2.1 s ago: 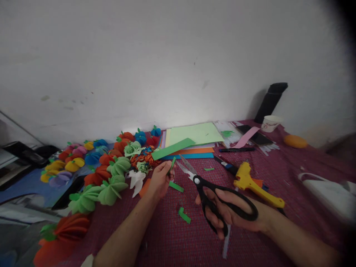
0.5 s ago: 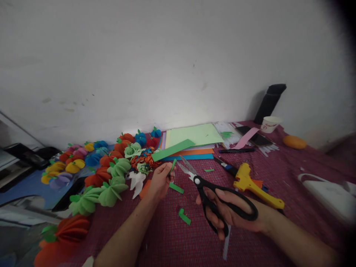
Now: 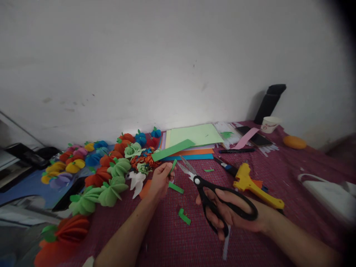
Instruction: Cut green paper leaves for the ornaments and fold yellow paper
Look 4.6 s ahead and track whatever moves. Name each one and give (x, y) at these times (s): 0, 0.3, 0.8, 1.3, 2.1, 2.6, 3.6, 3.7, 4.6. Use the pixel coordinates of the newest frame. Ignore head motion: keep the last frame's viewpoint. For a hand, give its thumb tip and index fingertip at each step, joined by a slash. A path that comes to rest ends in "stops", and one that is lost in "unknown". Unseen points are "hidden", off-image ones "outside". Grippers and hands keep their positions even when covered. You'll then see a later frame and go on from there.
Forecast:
black-handled scissors: (209, 191) (208, 192) (208, 192) (208, 191) (206, 191) (214, 172) (213, 173) (210, 176) (213, 177)
narrow folded green paper strip: (174, 165) (173, 165) (174, 166) (176, 167) (177, 168) (195, 183) (196, 183) (198, 184) (181, 180)
left hand: (173, 164)/(174, 169) (172, 164)/(173, 168) (172, 165)/(174, 169) (174, 166)/(175, 174) (175, 167)/(177, 173) (193, 180)/(190, 191) (198, 186)/(199, 182) (200, 187)/(200, 185) (184, 177)/(188, 184)
right hand: (215, 190)/(198, 200) (216, 190)/(200, 201) (214, 191)/(199, 202) (214, 191)/(199, 201) (208, 192)/(199, 200) (204, 190)/(206, 172) (203, 187)/(204, 174) (201, 189)/(203, 177) (208, 197)/(204, 181)

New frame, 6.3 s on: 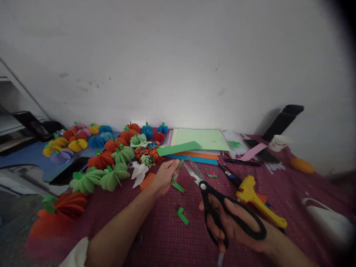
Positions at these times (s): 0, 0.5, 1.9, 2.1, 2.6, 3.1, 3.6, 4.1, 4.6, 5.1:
black-handled scissors: (213, 198) (213, 198) (217, 186) (221, 179) (225, 178) (213, 182) (212, 184) (206, 181) (213, 177) (219, 180)
narrow folded green paper strip: (177, 169) (179, 169) (181, 173) (188, 186) (196, 195) (200, 204) (200, 208) (208, 201) stops
short flat green paper strip: (179, 188) (179, 188) (179, 188) (179, 188) (179, 188) (179, 188) (179, 188) (179, 188) (185, 189) (207, 175)
left hand: (180, 161)/(178, 170) (180, 161)/(178, 171) (184, 164)/(186, 172) (193, 173)/(195, 182) (195, 176)/(197, 181) (204, 183)/(210, 199) (210, 204)/(205, 177) (176, 190)/(183, 186) (179, 189)/(177, 189) (191, 173)/(188, 173)
right hand: (223, 199)/(204, 209) (222, 197)/(203, 209) (214, 199)/(208, 191) (210, 193)/(212, 180) (213, 190)/(216, 177) (205, 197)/(206, 180) (205, 198)/(207, 183) (209, 189)/(207, 178) (212, 184)/(213, 172) (208, 193)/(213, 176)

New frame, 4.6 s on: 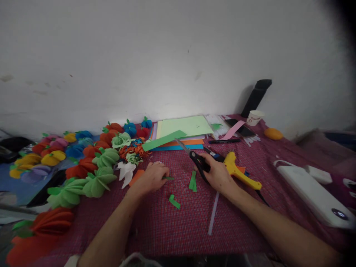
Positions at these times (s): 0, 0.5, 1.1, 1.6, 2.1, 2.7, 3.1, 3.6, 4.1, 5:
black-handled scissors: (198, 161) (201, 162) (200, 165) (200, 167) (197, 179) (197, 179) (197, 178) (197, 179) (196, 179) (206, 157)
short flat green paper strip: (169, 178) (179, 161) (191, 172) (177, 162) (155, 153) (158, 154) (161, 156) (159, 154) (164, 156) (184, 168)
left hand: (168, 179)/(166, 179) (174, 162)/(172, 162) (187, 175)/(188, 168) (177, 161)/(180, 170) (160, 151)/(167, 154) (163, 152)/(162, 161) (165, 153)/(163, 165) (163, 152)/(161, 162) (166, 154)/(164, 165) (182, 166)/(179, 180)
right hand: (198, 167)/(197, 156) (192, 177)/(196, 160) (194, 178)/(194, 164) (199, 180)/(192, 173) (204, 177)/(189, 189) (204, 178)/(189, 190) (203, 180)/(190, 191) (204, 180)/(189, 190) (201, 181)/(189, 189) (195, 176)/(199, 160)

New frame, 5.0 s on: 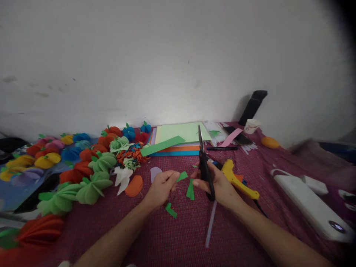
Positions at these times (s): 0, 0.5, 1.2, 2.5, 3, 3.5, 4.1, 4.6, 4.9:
black-handled scissors: (204, 165) (208, 162) (204, 164) (196, 173) (197, 172) (201, 168) (183, 178) (182, 170) (183, 169)
short flat green paper strip: (182, 177) (187, 178) (188, 178) (186, 192) (181, 196) (175, 178) (168, 171) (172, 172) (172, 174)
left hand: (180, 173)/(177, 187) (171, 166)/(183, 176) (177, 172)/(181, 179) (189, 189)/(188, 199) (188, 188)/(189, 199) (177, 175)/(178, 185) (169, 168)/(172, 176) (171, 170)/(174, 177) (174, 171)/(176, 178)
right hand: (193, 184)/(197, 167) (199, 174)/(199, 165) (198, 174)/(194, 168) (189, 191)/(191, 175) (189, 191)/(189, 173) (194, 178)/(196, 163) (194, 184)/(190, 171) (190, 175)/(185, 168) (190, 170)/(184, 165)

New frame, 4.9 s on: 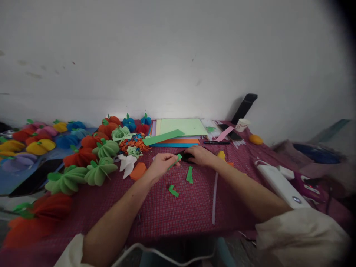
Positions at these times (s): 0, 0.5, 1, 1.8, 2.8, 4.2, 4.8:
narrow folded green paper strip: (190, 175) (190, 175) (190, 175) (186, 166) stops
short flat green paper strip: (177, 159) (178, 164) (178, 163) (181, 163) (185, 163) (185, 163) (184, 166)
left hand: (179, 157)/(180, 164) (181, 159)/(182, 166) (181, 159)/(182, 167) (184, 159)/(186, 165) (191, 165)/(192, 166) (188, 166)/(185, 155) (179, 166)/(181, 170)
right hand: (190, 159)/(184, 154) (192, 167)/(190, 163) (193, 170)/(189, 167) (190, 166)/(189, 161) (190, 166)/(188, 161) (188, 164)/(186, 163) (190, 166)/(189, 167)

